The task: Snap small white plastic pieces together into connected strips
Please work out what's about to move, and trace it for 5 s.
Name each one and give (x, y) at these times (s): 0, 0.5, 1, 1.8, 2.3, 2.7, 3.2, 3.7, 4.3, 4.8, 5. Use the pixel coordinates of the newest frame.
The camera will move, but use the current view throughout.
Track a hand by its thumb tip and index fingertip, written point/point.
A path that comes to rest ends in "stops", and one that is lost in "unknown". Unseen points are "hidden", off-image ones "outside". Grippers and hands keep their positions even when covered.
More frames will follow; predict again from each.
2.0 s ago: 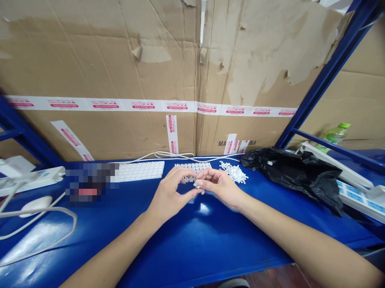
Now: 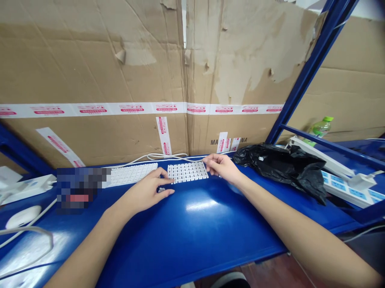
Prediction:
small white plastic block: hidden (182, 199) (190, 198) (171, 169) (178, 174) (183, 180) (187, 182) (187, 183) (187, 184) (183, 176) (183, 176)
left hand: (174, 190)/(176, 184) (180, 203)/(184, 206) (189, 201)/(192, 200) (176, 171)/(172, 164) (184, 178)/(180, 169) (189, 184)/(188, 177) (191, 187)/(191, 178) (191, 188)/(191, 180) (191, 188)/(190, 177) (187, 180)/(184, 172) (188, 180)/(184, 173)
right hand: (203, 160)/(204, 164) (214, 164)/(213, 161) (215, 167)/(211, 168) (219, 161)/(217, 162) (216, 160)/(212, 162) (197, 177)/(194, 177) (194, 183)/(192, 181) (194, 183)/(190, 182) (195, 185)/(185, 181) (209, 163)/(204, 159) (222, 157)/(219, 157)

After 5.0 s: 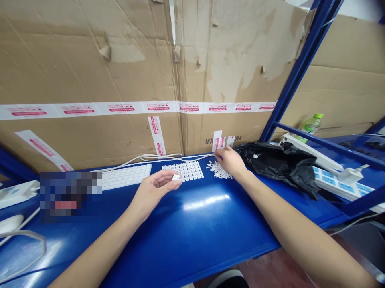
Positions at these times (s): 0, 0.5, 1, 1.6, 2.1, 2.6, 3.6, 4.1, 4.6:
small white plastic block: (177, 178) (180, 182) (179, 179) (181, 182) (180, 179) (182, 180) (182, 181) (179, 180) (183, 185)
left hand: (181, 182)/(178, 174) (184, 185)/(182, 178) (183, 183)/(182, 175) (185, 186)/(184, 176) (182, 181)/(185, 172) (183, 183)/(187, 175) (184, 184)/(187, 175) (182, 182)/(181, 173) (184, 186)/(184, 174)
right hand: (217, 156)/(214, 156) (212, 160)/(210, 159) (194, 170)/(195, 167) (187, 182)/(187, 181) (188, 180)/(184, 171) (188, 181)/(184, 167) (189, 181)/(181, 164) (186, 185)/(179, 166) (186, 186)/(182, 182)

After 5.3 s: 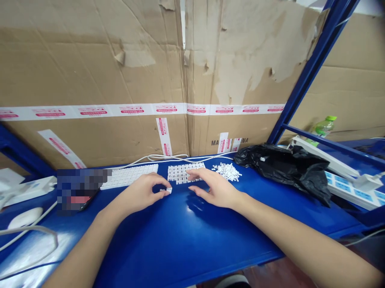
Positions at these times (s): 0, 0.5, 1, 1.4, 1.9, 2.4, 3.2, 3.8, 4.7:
small white plastic block: hidden hidden hidden hidden hidden (185, 199) (192, 194) (184, 183) (186, 186)
left hand: (170, 191)/(172, 191) (167, 192)/(172, 187) (170, 192)/(174, 190) (171, 196)/(171, 195) (181, 196)/(182, 188) (185, 205)/(185, 206) (193, 198)/(192, 193) (187, 186)/(186, 179) (190, 191)/(185, 183)
right hand: (192, 189)/(186, 174) (193, 186)/(187, 174) (194, 186)/(187, 176) (194, 186)/(189, 178) (206, 166)/(205, 166) (217, 165)/(215, 161) (217, 166)/(213, 165) (199, 177)/(196, 173) (195, 188)/(194, 182)

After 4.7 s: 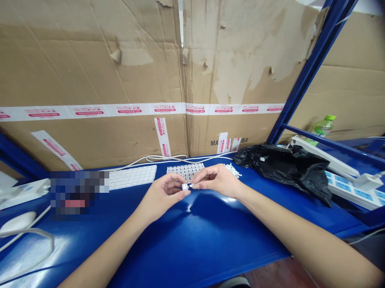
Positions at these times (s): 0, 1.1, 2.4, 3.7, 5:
left hand: (189, 193)/(184, 184) (191, 189)/(189, 184) (189, 187)/(188, 178) (186, 182)/(185, 173) (188, 188)/(185, 181)
right hand: (194, 190)/(193, 184) (194, 186)/(194, 182) (196, 185)/(194, 187) (197, 179)/(199, 174) (196, 188)/(190, 187)

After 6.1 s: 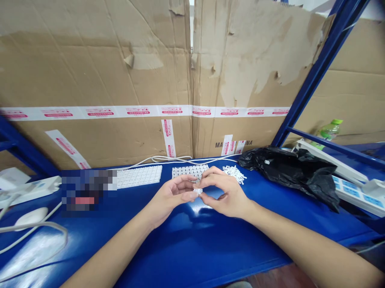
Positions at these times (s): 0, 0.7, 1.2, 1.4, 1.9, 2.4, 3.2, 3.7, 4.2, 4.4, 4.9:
small white plastic block: (198, 190) (182, 197) (177, 196) stops
small white plastic block: hidden hidden hidden hidden hidden (190, 199) (190, 189) (191, 188) (192, 188) stops
left hand: (198, 194)/(197, 180) (182, 199)/(183, 197) (177, 197)/(180, 192) (175, 197)/(178, 193) (189, 199)/(190, 186) (187, 202)/(190, 205) (191, 191)/(193, 187) (194, 190)/(194, 183) (196, 195)/(195, 187) (196, 194)/(196, 185) (197, 196)/(198, 186)
right hand: (200, 194)/(195, 191) (202, 186)/(198, 164) (202, 185)/(197, 167) (201, 186)/(196, 169) (205, 178)/(201, 165) (221, 171)/(222, 172) (223, 165)/(220, 168) (201, 187)/(195, 188) (199, 188)/(196, 189) stops

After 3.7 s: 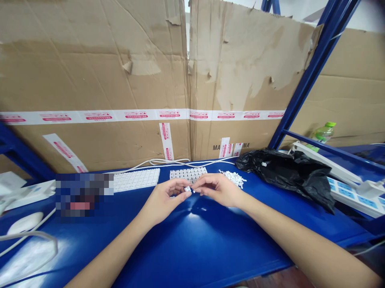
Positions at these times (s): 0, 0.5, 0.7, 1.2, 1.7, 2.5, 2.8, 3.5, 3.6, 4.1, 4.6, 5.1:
left hand: (191, 193)/(192, 186) (193, 197)/(192, 189) (193, 197)/(193, 187) (194, 199)/(195, 189) (195, 199)/(195, 191) (193, 197)/(187, 189) (191, 194)/(185, 189) (190, 194)/(187, 193) (190, 194)/(187, 193) (191, 197)/(190, 195) (187, 190)/(190, 184) (186, 189)/(190, 184)
right hand: (198, 190)/(192, 190) (196, 190)/(193, 191) (196, 190)/(194, 190) (195, 193)/(196, 192) (193, 195)/(195, 193) (196, 187)/(196, 183) (195, 188)/(198, 185) (192, 193)/(199, 189) (192, 194)/(199, 189) (192, 198)/(199, 190) (195, 182)/(199, 186) (194, 184)/(198, 188)

